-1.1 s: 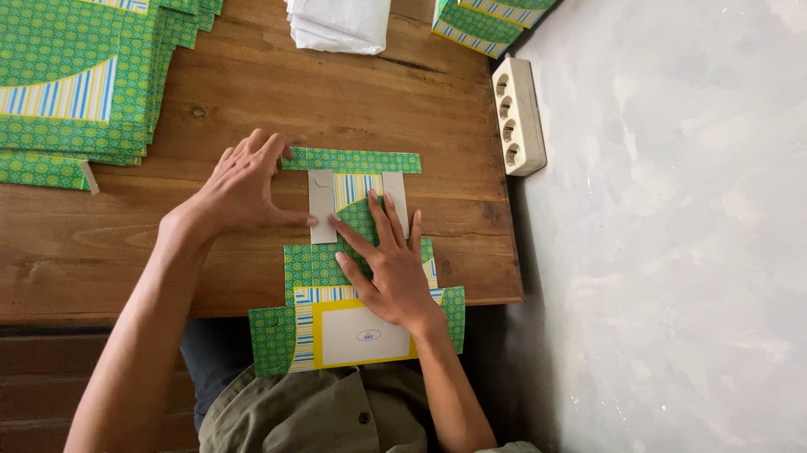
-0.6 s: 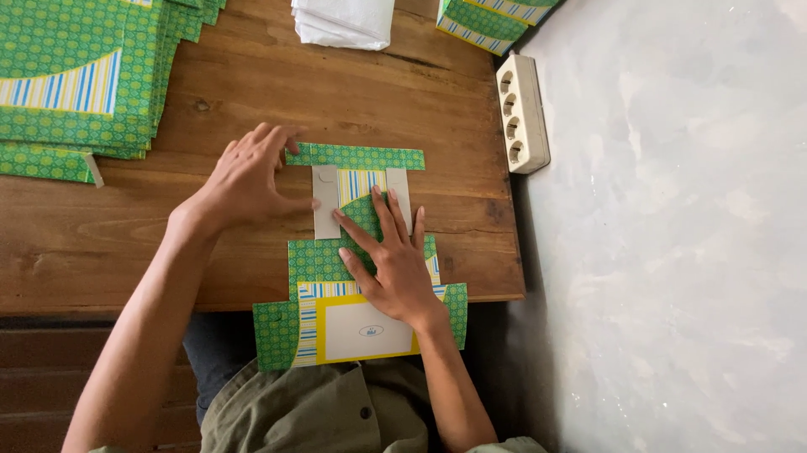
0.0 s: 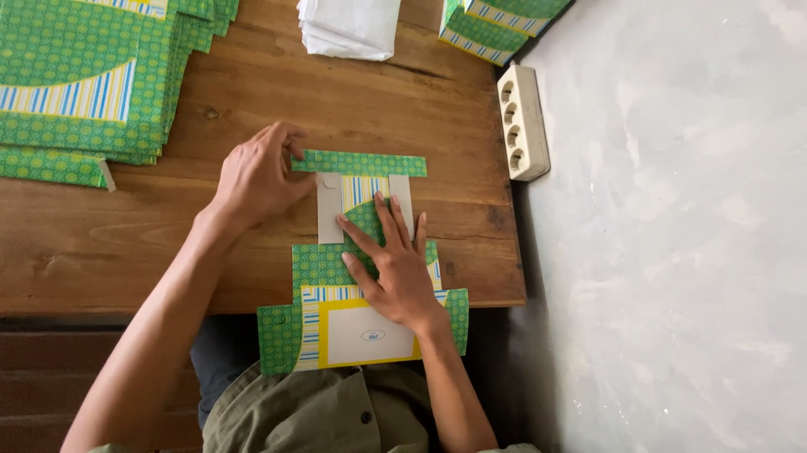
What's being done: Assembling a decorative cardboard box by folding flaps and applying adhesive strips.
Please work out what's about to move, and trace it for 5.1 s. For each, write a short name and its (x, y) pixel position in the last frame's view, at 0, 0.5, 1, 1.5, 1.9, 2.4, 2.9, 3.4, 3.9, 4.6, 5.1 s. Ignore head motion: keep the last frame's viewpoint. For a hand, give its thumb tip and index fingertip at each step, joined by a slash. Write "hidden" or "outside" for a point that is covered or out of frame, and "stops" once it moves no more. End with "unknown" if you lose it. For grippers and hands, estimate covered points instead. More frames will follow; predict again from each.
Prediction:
green patterned cardboard box blank with grey inside: (364, 260) (366, 260) (364, 260) (366, 261) (367, 261) (364, 259) (390, 180) (372, 233) (360, 232) (353, 233) (349, 234)
left hand: (310, 182)/(301, 138) (326, 249)/(319, 141) (314, 183)/(309, 141) (324, 217)/(313, 156) (321, 235)/(319, 154) (336, 225)/(313, 172) (294, 112)/(281, 87) (288, 290)/(299, 299) (334, 290)/(340, 303) (319, 178)/(309, 88) (306, 127)/(305, 85)
right hand: (343, 256)/(335, 221) (345, 256)/(337, 218) (344, 256)/(336, 220) (345, 255)/(338, 219) (353, 254)/(356, 210) (424, 225)/(426, 190) (508, 150)/(521, 132) (472, 269)/(459, 284) (407, 284)/(400, 301) (452, 190)/(440, 188) (408, 141)/(406, 99)

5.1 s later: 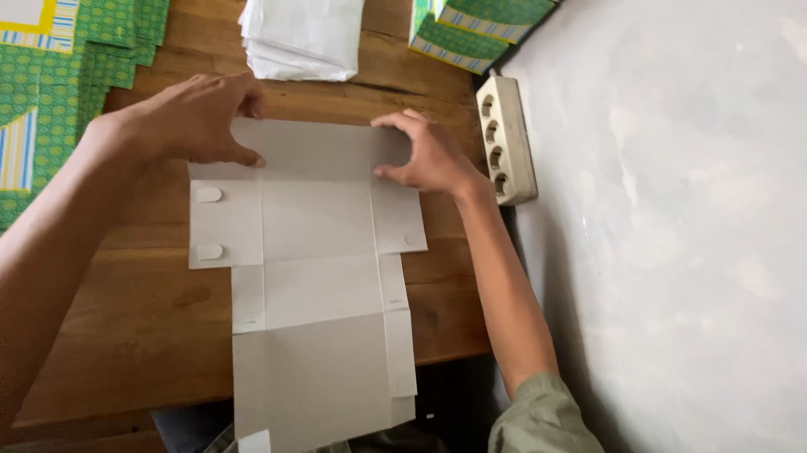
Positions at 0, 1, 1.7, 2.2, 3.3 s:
green patterned cardboard box blank with grey inside: (318, 283) (292, 163) (313, 168) (313, 167) (316, 186)
left hand: (260, 167)/(255, 117) (338, 240)/(359, 159) (375, 236)/(365, 159) (359, 249)/(363, 157) (350, 223)/(356, 187)
right hand: (379, 175)/(373, 127) (386, 51)/(394, 27) (396, 171)/(388, 164) (368, 164)/(363, 158) (360, 202)/(357, 134)

